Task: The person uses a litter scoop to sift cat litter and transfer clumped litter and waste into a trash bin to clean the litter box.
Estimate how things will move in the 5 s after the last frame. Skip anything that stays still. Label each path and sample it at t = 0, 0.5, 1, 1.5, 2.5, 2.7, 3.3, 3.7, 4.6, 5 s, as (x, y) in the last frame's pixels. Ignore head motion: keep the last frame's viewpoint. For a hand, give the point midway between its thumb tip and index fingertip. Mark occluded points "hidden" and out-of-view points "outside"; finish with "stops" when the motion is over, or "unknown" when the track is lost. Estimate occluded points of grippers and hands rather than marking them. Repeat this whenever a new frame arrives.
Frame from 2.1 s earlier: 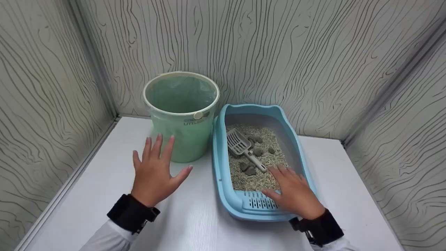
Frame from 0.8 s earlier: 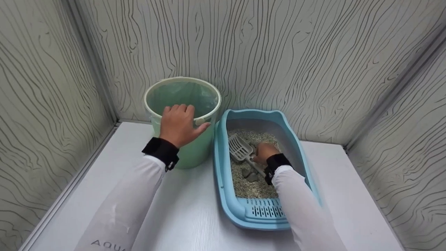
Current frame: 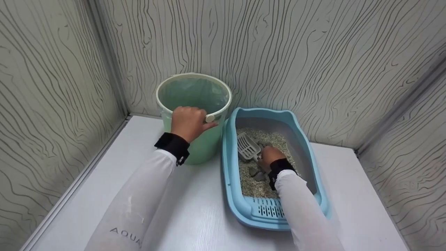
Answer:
white slotted litter scoop: (249, 149) (249, 145) (262, 144) (282, 164) (270, 158) (274, 156) (273, 142) (276, 135) (274, 144) (273, 147)
gray litter clump: (268, 157) (268, 157) (268, 157) (268, 157) (266, 152) (267, 151) (270, 140) (273, 131) (266, 149) (266, 148)
right hand: (268, 167) (266, 157) (282, 151) (304, 172) (286, 176) (289, 178) (293, 165) (294, 161) (298, 167) (296, 168)

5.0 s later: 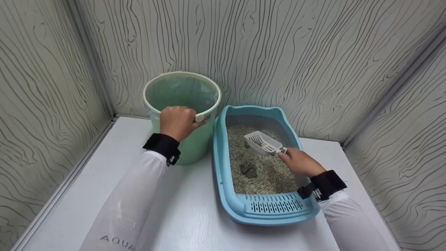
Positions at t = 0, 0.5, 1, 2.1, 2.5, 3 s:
green trash bin: (183, 117) (183, 118) (184, 118) (184, 123) (182, 128) (183, 129)
white slotted litter scoop: (264, 144) (264, 144) (266, 139) (270, 138) (270, 136) (267, 111)
gray litter clump: (257, 144) (258, 143) (258, 141) (263, 140) (262, 139) (258, 114)
left hand: (203, 129) (203, 129) (202, 130) (198, 138) (196, 145) (197, 145)
right hand: (287, 163) (287, 164) (285, 162) (288, 161) (289, 159) (288, 137)

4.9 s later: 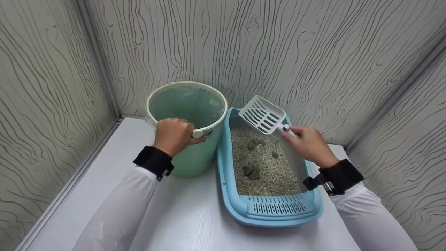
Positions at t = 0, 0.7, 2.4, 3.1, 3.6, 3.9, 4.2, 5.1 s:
white slotted litter scoop: (264, 116) (278, 160) hidden (273, 135) (269, 133) (265, 136) stops
small gray litter clump: (275, 155) hidden hidden (272, 132) stops
right hand: (286, 142) (299, 171) unknown

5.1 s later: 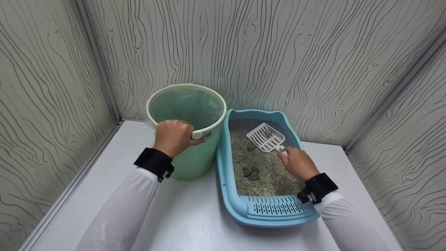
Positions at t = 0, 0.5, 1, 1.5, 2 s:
white slotted litter scoop: (267, 138) (270, 134) (257, 110) (220, 97) (205, 95)
small gray litter clump: (269, 132) (270, 130) (257, 105) (221, 89) hidden
right hand: (286, 161) (289, 158) (279, 134) (245, 118) (231, 111)

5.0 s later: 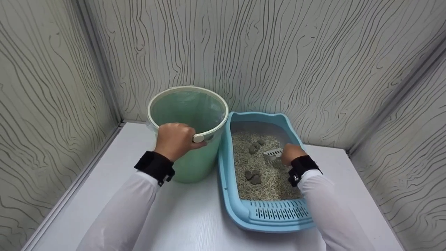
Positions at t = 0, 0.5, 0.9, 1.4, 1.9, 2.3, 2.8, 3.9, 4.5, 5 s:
white slotted litter scoop: (274, 153) (269, 148) (265, 145) (266, 143) (273, 137) (275, 133) (274, 134) (271, 137) (267, 140) (266, 141)
gray litter clump: (261, 142) (261, 142) (260, 140) (260, 138) (264, 133) (273, 133) (265, 134) (262, 139) (257, 142) (257, 143)
right hand: (291, 165) (283, 158) (277, 156) (278, 159) (286, 157) (292, 156) (294, 156) (292, 159) (289, 162) (289, 162)

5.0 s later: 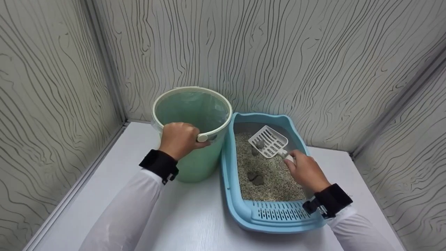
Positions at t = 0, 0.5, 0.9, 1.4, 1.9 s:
white slotted litter scoop: (269, 142) (268, 142) (269, 138) (267, 125) (253, 101)
gray litter clump: (260, 144) (258, 143) (260, 138) (257, 126) (242, 104)
right hand: (291, 163) (290, 165) (291, 160) (291, 147) (279, 126)

